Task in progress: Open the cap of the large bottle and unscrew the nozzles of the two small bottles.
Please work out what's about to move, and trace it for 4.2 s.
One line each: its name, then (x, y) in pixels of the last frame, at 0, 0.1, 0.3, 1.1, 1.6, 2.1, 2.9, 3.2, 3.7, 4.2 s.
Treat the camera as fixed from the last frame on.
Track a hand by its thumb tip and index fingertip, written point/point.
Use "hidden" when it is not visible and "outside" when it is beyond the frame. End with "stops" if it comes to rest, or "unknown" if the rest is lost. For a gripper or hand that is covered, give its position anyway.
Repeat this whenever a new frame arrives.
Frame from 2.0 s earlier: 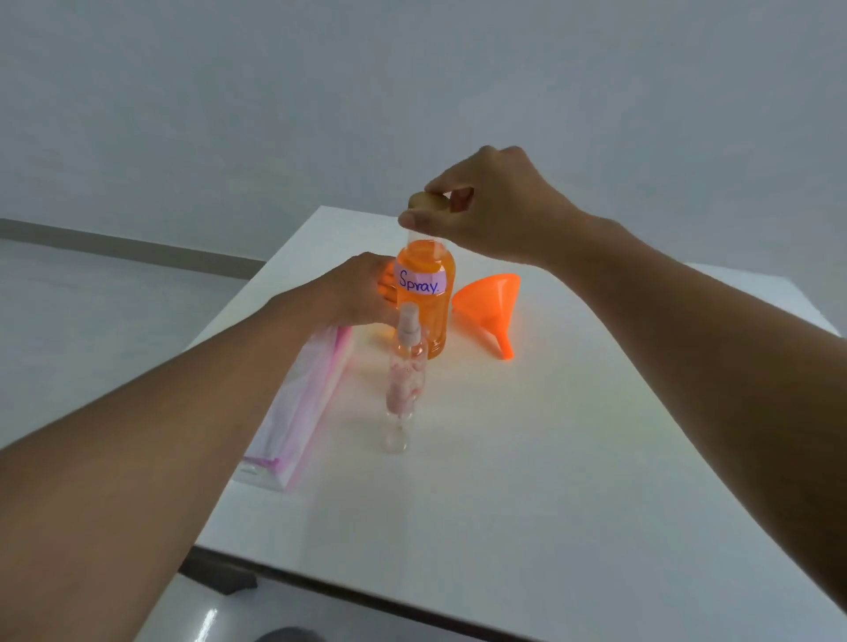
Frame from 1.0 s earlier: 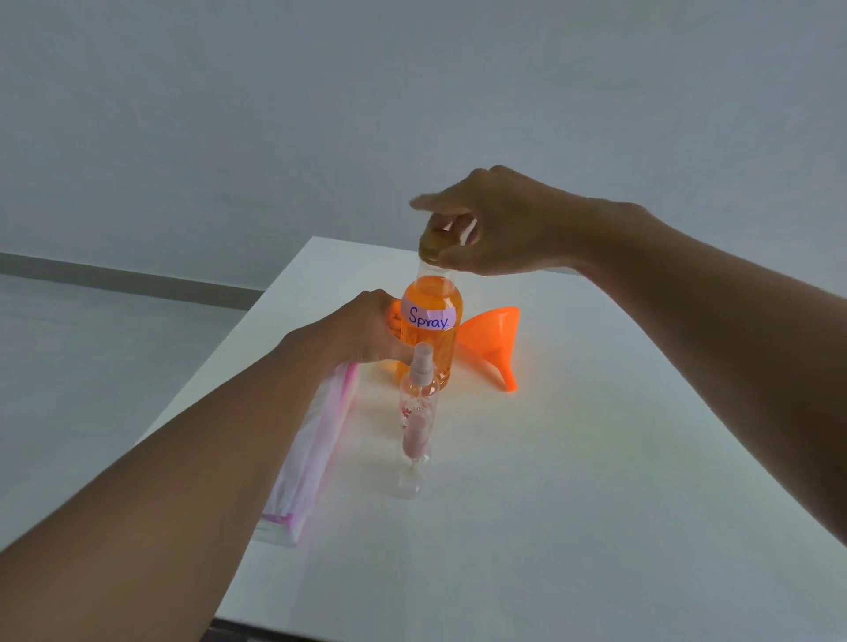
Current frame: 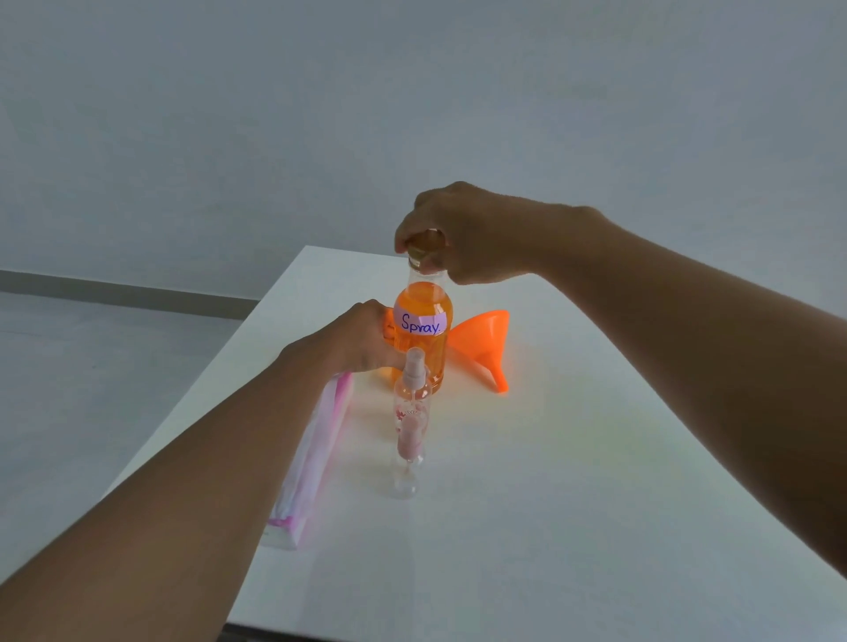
gold bottle cap: (426, 244) (427, 228) (475, 236) (476, 410) stops
small clear bottle with red flower print: (412, 408) (412, 408) (412, 408) (412, 408) (415, 383) (508, 369) (646, 488) (658, 484) (663, 492) (652, 510)
pale pink spray nozzle with long tube: (414, 368) (414, 368) (414, 368) (414, 368) (431, 342) (579, 287) (707, 435) (732, 432) (733, 447) (770, 430)
left hand: (432, 361)/(420, 351) (432, 363)/(418, 353) (429, 364)/(411, 358) (377, 376)/(390, 346) (408, 393)/(408, 370) (559, 379)/(544, 358) (683, 496)/(671, 486) (699, 484)/(684, 484) (691, 499)/(680, 501) (678, 507)/(672, 508)
right hand: (429, 262)/(419, 259) (437, 249)/(409, 228) (462, 274)/(464, 246) (479, 399)/(482, 377) (416, 362)/(422, 362) (567, 309)/(561, 311) (734, 460)/(692, 425) (721, 438)/(685, 442) (735, 456)/(696, 449) (748, 451)/(740, 404)

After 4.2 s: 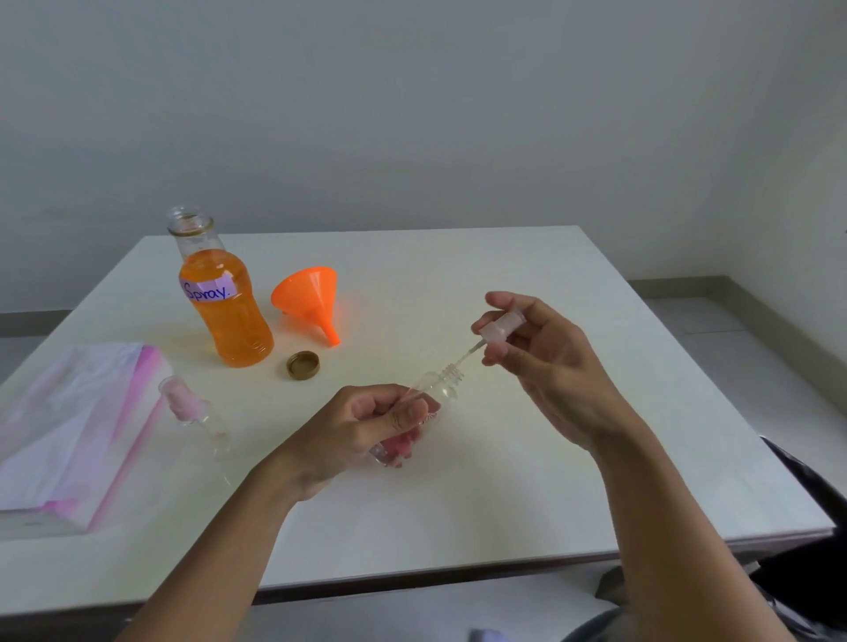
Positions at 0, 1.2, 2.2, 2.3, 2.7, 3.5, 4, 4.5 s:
small clear bottle with red flower print: (414, 417) (583, 367) (593, 371) stops
pale pink spray nozzle with long tube: (502, 327) (628, 363) (620, 357) stops
small plain clear bottle: (216, 442) (216, 442) (216, 442) (216, 442) (216, 442) (359, 407) (376, 417) (366, 422)
pink spray nozzle with short tube: (183, 400) (183, 400) (183, 400) (183, 400) (183, 400) (406, 378) (415, 379) (423, 380)
left hand: (423, 408)/(438, 412) (615, 390)/(584, 354) (481, 445)/(495, 411) (417, 462)/(430, 430) (226, 440)/(149, 410) (375, 422)/(379, 378) (387, 426)/(395, 394) (390, 429)/(401, 393)
right hand: (488, 349)/(483, 311) (617, 370)/(637, 343) (633, 421)/(622, 400) (574, 438)/(557, 428) (392, 451)/(380, 401) (389, 393)/(395, 394) (419, 396)/(406, 358) (394, 396)/(410, 347)

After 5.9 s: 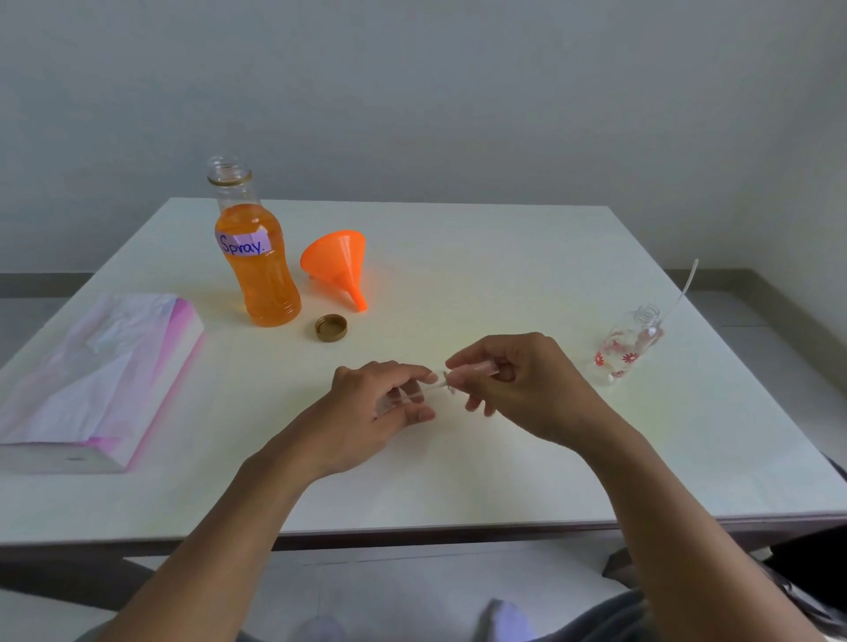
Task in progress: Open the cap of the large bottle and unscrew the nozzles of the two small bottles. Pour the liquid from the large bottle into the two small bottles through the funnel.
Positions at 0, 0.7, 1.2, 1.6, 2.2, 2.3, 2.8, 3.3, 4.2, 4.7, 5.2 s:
large glass bottle labeled Spray: (254, 252) (254, 252) (254, 252) (254, 252) (254, 252) (254, 252) (254, 252) (257, 257) (361, 304) (365, 309) (371, 288)
orange plastic funnel: (336, 261) (336, 261) (336, 261) (336, 261) (336, 261) (336, 261) (336, 261) (334, 247) (516, 264) (510, 266) (511, 278)
small plain clear bottle: (408, 394) (397, 341) (466, 355) (476, 358) (485, 358) stops
pink spray nozzle with short tube: (474, 372) (553, 323) (512, 342) (516, 338) stops
left hand: (429, 407)/(434, 376) (412, 355)/(401, 334) (485, 377)/(461, 345) (492, 388)/(468, 352) (431, 392)/(414, 337) (373, 370)/(364, 327) (281, 263)/(211, 231) (287, 257)/(237, 235) (397, 326)/(357, 285) (397, 331)/(360, 289) (397, 326)/(367, 268)
right hand: (453, 377)/(451, 370) (535, 324)/(539, 307) (506, 341)/(517, 320) (514, 335)/(521, 321) (486, 426)/(480, 414) (438, 437)/(426, 421) (324, 282)/(364, 243) (298, 240)/(361, 215) (486, 297)/(546, 212) (483, 305)/(542, 215) (481, 324)/(542, 231)

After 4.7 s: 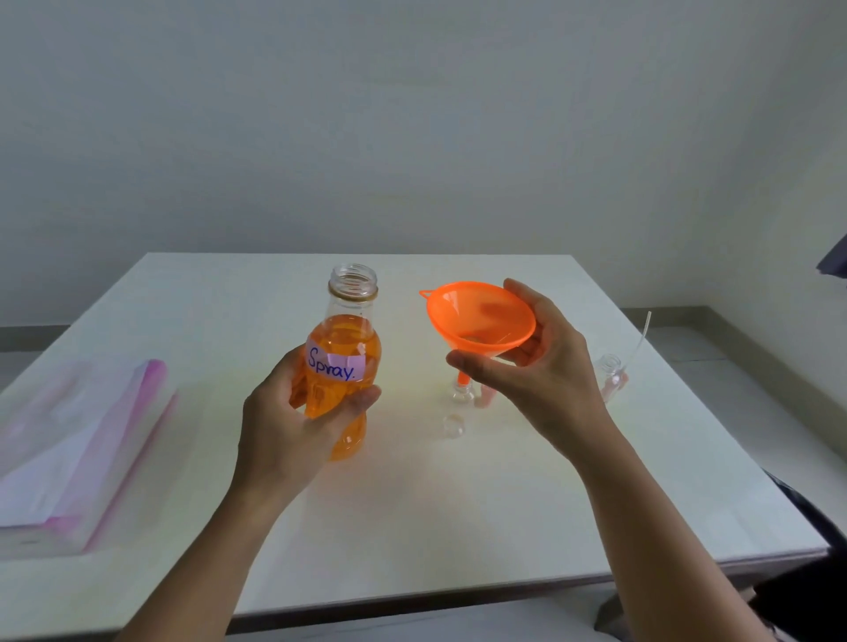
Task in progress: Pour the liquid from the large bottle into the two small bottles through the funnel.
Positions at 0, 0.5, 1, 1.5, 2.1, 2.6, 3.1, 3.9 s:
large glass bottle labeled Spray: (341, 369) (348, 349) (346, 322) (350, 315) (357, 311) (358, 309) (361, 307) (367, 309)
left hand: (373, 391)/(337, 349) (373, 386)/(344, 330) (351, 366)/(332, 288) (351, 353)/(337, 276) (354, 350)/(343, 268) (354, 347)/(346, 268) (354, 346)/(344, 266) (366, 347)/(351, 268)
right hand: (454, 365)/(506, 277) (454, 382)/(507, 291) stops

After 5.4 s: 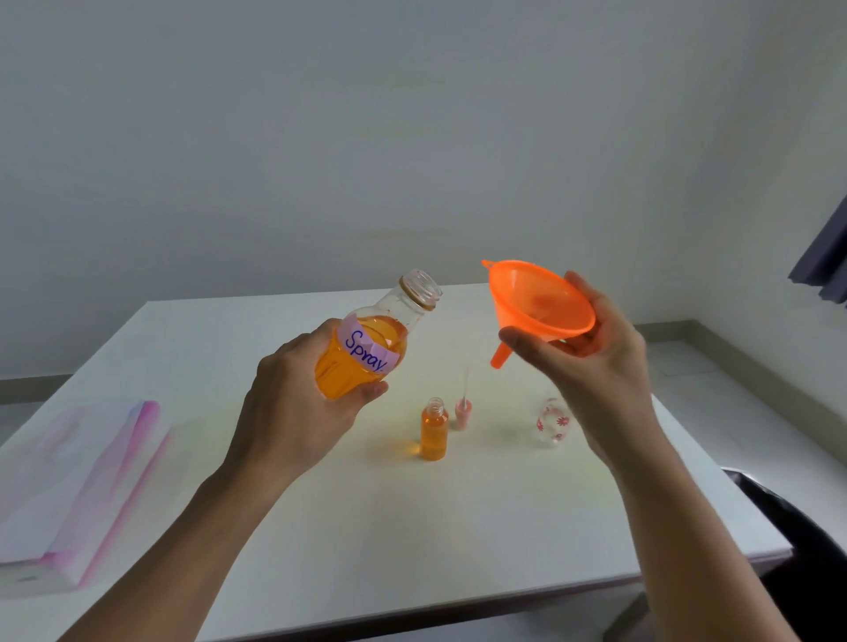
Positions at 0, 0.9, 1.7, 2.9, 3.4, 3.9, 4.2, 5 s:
large glass bottle labeled Spray: (367, 351) (476, 338) (474, 317) (471, 312) (467, 310) stops
orange plastic funnel: (535, 306) (591, 334) (574, 342) (570, 340) stops
left hand: (390, 386)/(355, 327) (496, 373)/(462, 305) (466, 354)/(459, 282) (451, 347)/(453, 280) (448, 345)/(450, 278) stops
right hand: (507, 338)/(568, 269) (560, 358)/(622, 295) (542, 375)/(602, 306) (537, 373)/(596, 305) stops

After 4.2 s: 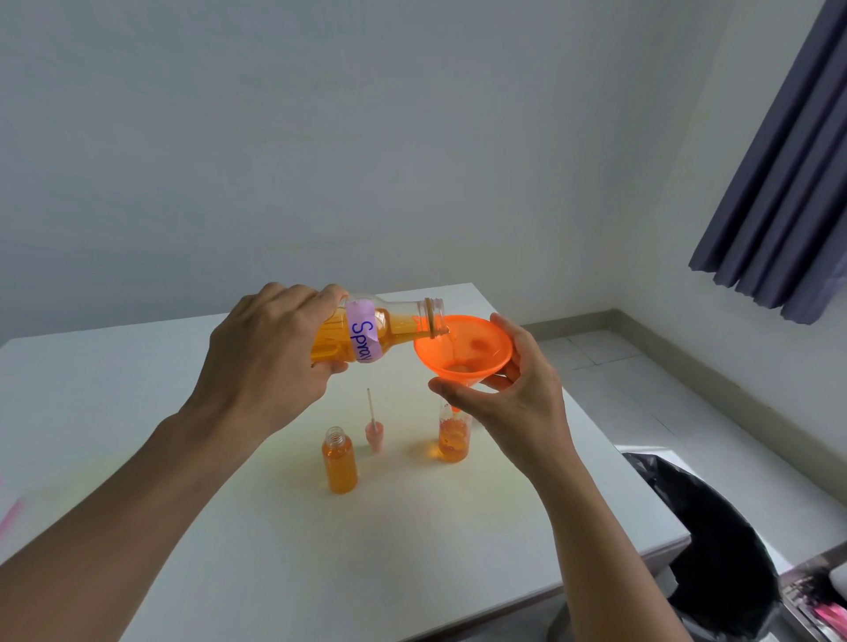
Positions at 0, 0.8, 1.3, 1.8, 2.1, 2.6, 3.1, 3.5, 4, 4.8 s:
large glass bottle labeled Spray: (355, 330) (352, 329) (351, 327) (351, 329) (352, 327) (355, 328) (352, 328) (335, 343) (311, 354) (139, 349)
orange plastic funnel: (462, 352) (463, 352) (463, 352) (464, 350) (463, 350) (463, 350) (464, 345) (461, 345) (466, 338) (271, 274)
left hand: (337, 369)/(331, 296) (334, 368)/(329, 294) (331, 366)/(326, 291) (335, 366)/(329, 292) (336, 365)/(331, 292) (340, 365)/(334, 291) (356, 365)/(332, 298) (346, 380)/(312, 312) (329, 390)/(292, 323) (182, 364)/(140, 334)
right hand: (431, 391)/(489, 313) (431, 390)/(489, 312) (432, 389)/(490, 311) (433, 387)/(492, 310) (432, 387)/(490, 310) (431, 387)/(489, 310) (431, 384)/(491, 306) (430, 382)/(493, 303) (433, 374)/(499, 297) (226, 296)/(324, 223)

